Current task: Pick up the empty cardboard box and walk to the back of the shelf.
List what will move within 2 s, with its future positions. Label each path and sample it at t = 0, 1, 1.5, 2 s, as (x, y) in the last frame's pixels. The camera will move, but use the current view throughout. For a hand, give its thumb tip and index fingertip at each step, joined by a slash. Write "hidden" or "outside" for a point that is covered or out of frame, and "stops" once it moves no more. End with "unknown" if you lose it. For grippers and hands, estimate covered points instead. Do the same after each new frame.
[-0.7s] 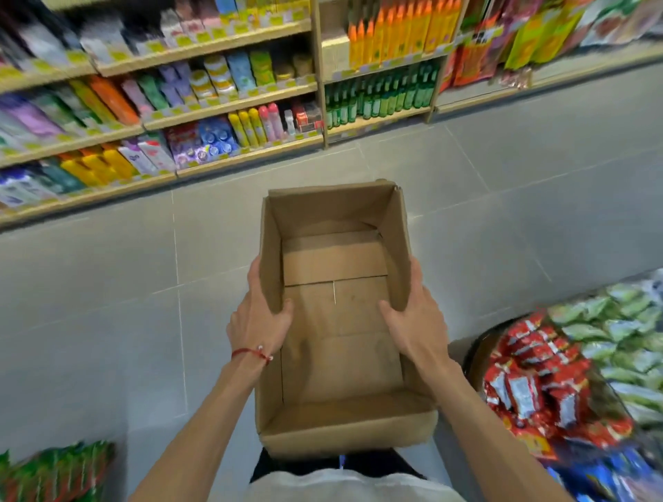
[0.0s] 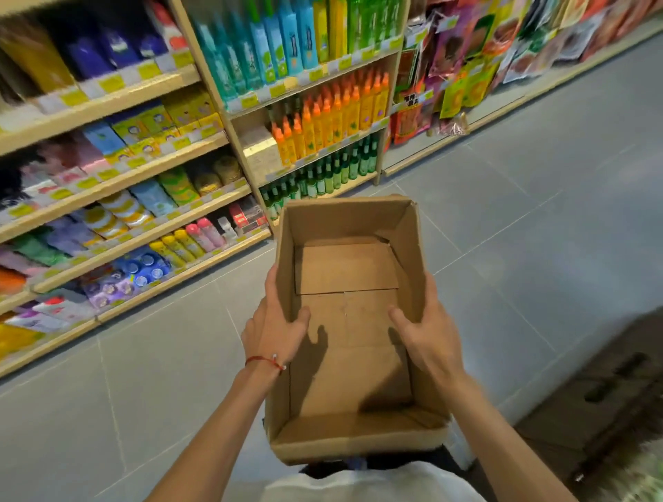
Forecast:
empty cardboard box: (352, 326) (381, 160) (365, 198) (359, 210)
left hand: (305, 302)/(271, 262) (366, 151)/(365, 125) (355, 189)/(360, 171) (343, 205)/(349, 188)
right hand: (386, 305)/(428, 266) (400, 162)/(431, 162) (369, 209)/(396, 211) (357, 224)/(380, 225)

